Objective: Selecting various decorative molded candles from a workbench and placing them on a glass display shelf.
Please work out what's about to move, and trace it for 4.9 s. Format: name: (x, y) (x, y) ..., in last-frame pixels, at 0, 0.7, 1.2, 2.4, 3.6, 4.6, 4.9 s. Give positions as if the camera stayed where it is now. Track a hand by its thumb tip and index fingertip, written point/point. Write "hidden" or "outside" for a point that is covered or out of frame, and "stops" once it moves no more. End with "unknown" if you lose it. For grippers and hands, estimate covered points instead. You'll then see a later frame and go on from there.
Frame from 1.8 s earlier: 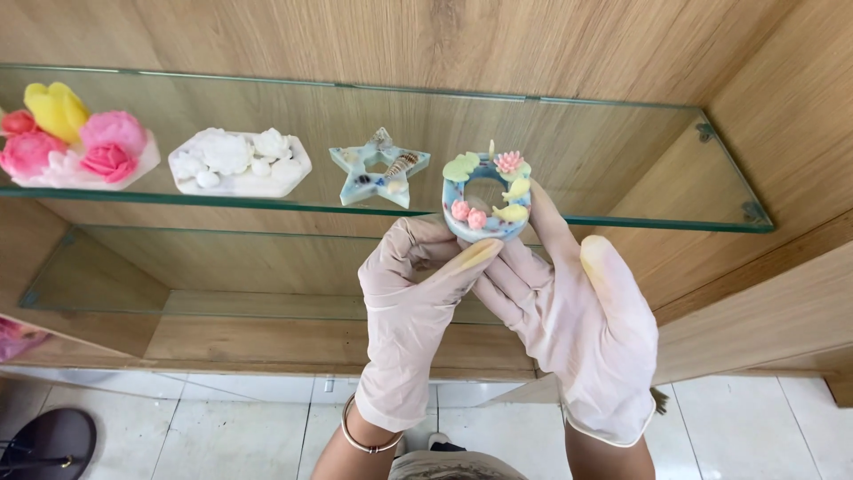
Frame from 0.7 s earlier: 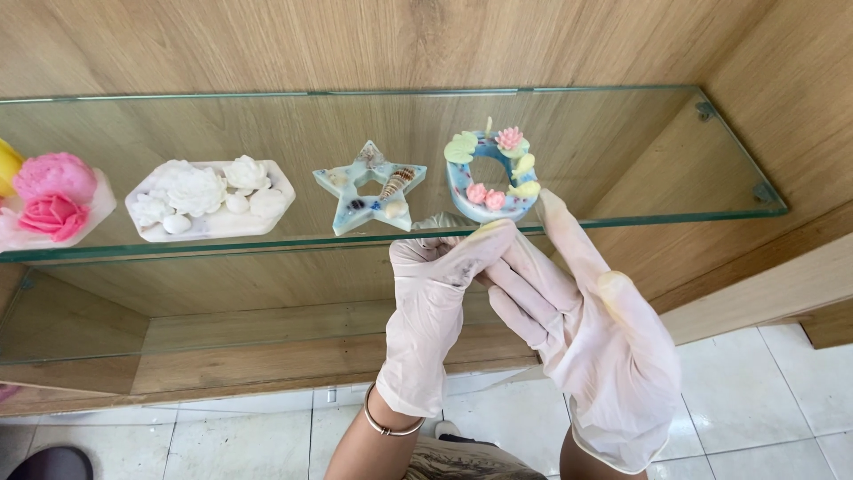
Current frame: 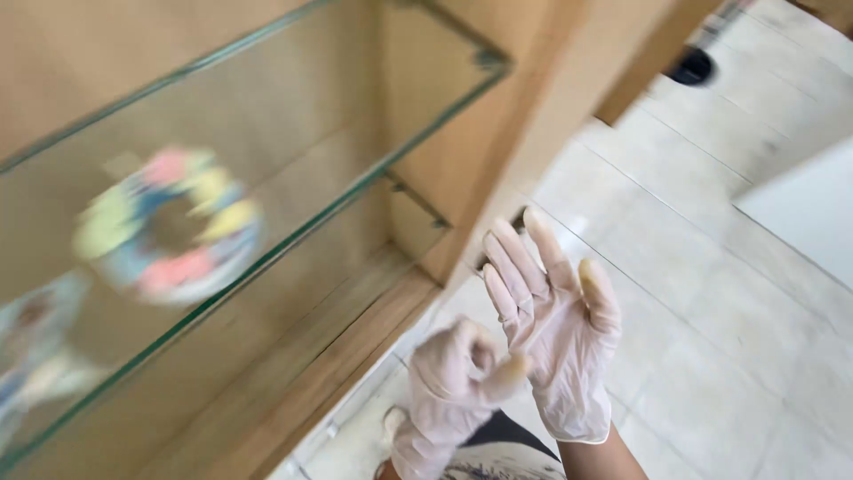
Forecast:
left hand: (523, 358)/(490, 344) (731, 437)/(717, 423) (770, 249)/(763, 261) outside outside outside outside
right hand: (594, 262)/(532, 220) (808, 330)/(766, 303) (820, 283)/(794, 279) outside outside outside outside

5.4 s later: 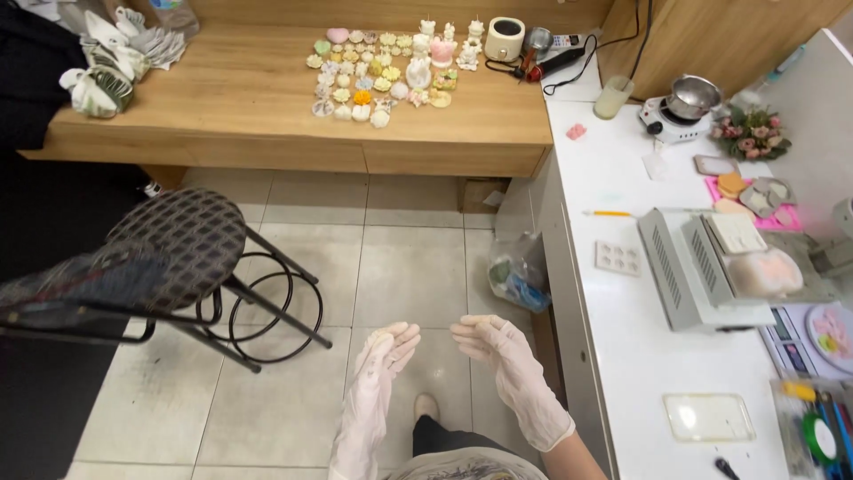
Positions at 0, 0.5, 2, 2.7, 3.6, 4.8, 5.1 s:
pale yellow octagonal candle with raised flowers: (441, 99) (441, 99) (442, 92) (445, 85) (441, 6) outside outside
left hand: (384, 336)/(403, 326) (371, 175)/(391, 182) (422, 91)/(423, 93) (415, 84)/(416, 103) (426, 8)/(443, 18) (447, 12)/outside (445, 21)/outside
right hand: (482, 321)/(467, 319) (464, 180)/(450, 182) (433, 116)/(453, 93) (438, 104)/(454, 84) outside/(452, 9) outside outside

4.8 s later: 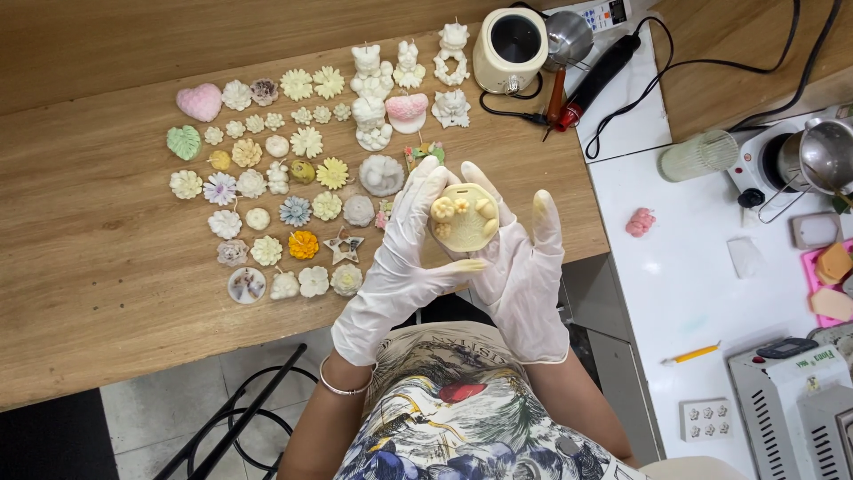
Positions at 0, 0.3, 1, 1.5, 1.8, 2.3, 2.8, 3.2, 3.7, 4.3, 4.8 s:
pale yellow octagonal candle with raised flowers: (465, 217) (462, 220) (465, 228) (470, 222) (461, 214) (458, 210) (460, 219) (476, 241) (586, 349) outside outside
left hand: (483, 267)/(440, 171) (473, 262)/(445, 175) (480, 259)/(442, 185) (486, 255)/(447, 179) (479, 250)/(436, 172) (474, 247)/(433, 176) (471, 258)/(438, 179) (474, 282)/(468, 197) (555, 380)/(602, 302) outside outside
right hand: (550, 194)/(466, 171) (544, 197)/(466, 174) (534, 201)/(458, 190) (539, 200)/(462, 189) (541, 204)/(461, 183) (540, 207)/(470, 176) (540, 216)/(475, 179) (550, 254)/(496, 208) (644, 399)/(617, 331) outside outside

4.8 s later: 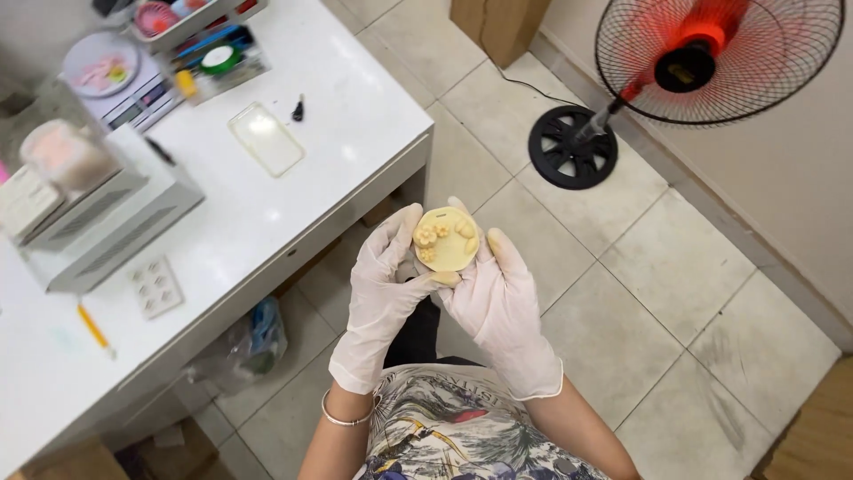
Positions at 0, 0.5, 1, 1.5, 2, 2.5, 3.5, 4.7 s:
pale yellow octagonal candle with raised flowers: (446, 239) (511, 10) outside outside outside outside outside outside
left hand: (454, 280)/(417, 208) (506, 49)/outside outside outside outside outside outside outside
right hand: (496, 233)/(450, 204) (556, 3)/outside outside outside outside outside outside outside

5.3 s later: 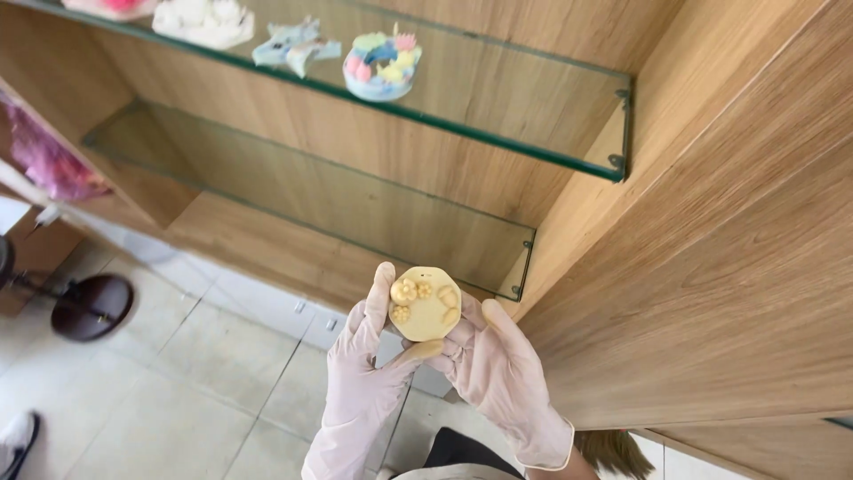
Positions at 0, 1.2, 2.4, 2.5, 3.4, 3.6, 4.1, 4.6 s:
pale yellow octagonal candle with raised flowers: (424, 303) (480, 158) (479, 125) (479, 124) (446, 109) hidden hidden hidden
left hand: (438, 351)/(385, 266) (462, 181)/(431, 99) (437, 159)/(426, 88) (437, 159)/(426, 86) outside/(491, 466) outside outside outside
right hand: (495, 303)/(436, 291) (515, 198)/(485, 168) (479, 213)/(480, 173) (483, 219)/(480, 178) (567, 415)/(636, 412) outside outside outside

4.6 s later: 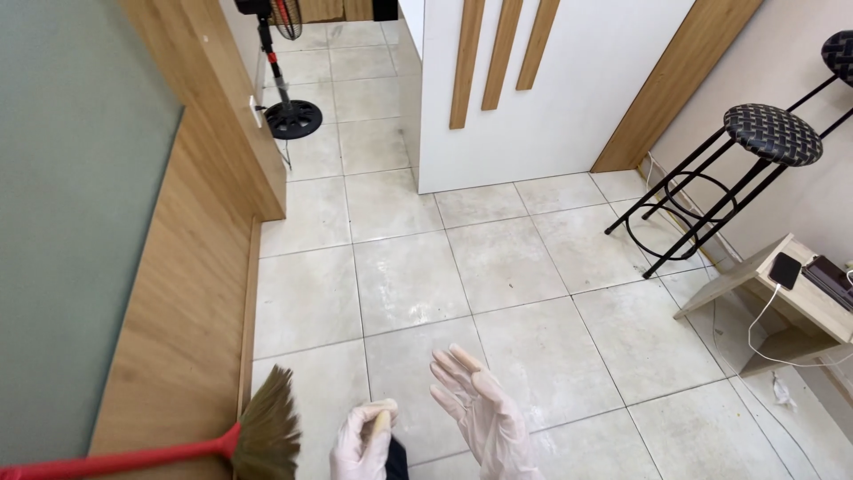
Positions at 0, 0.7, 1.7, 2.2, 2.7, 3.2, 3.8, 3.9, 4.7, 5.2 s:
left hand: (386, 418)/(388, 409) (337, 155)/(347, 158) (335, 55)/(340, 57) outside outside outside outside outside outside outside
right hand: (480, 370)/(457, 349) (407, 122)/(396, 131) outside outside outside outside outside outside outside outside

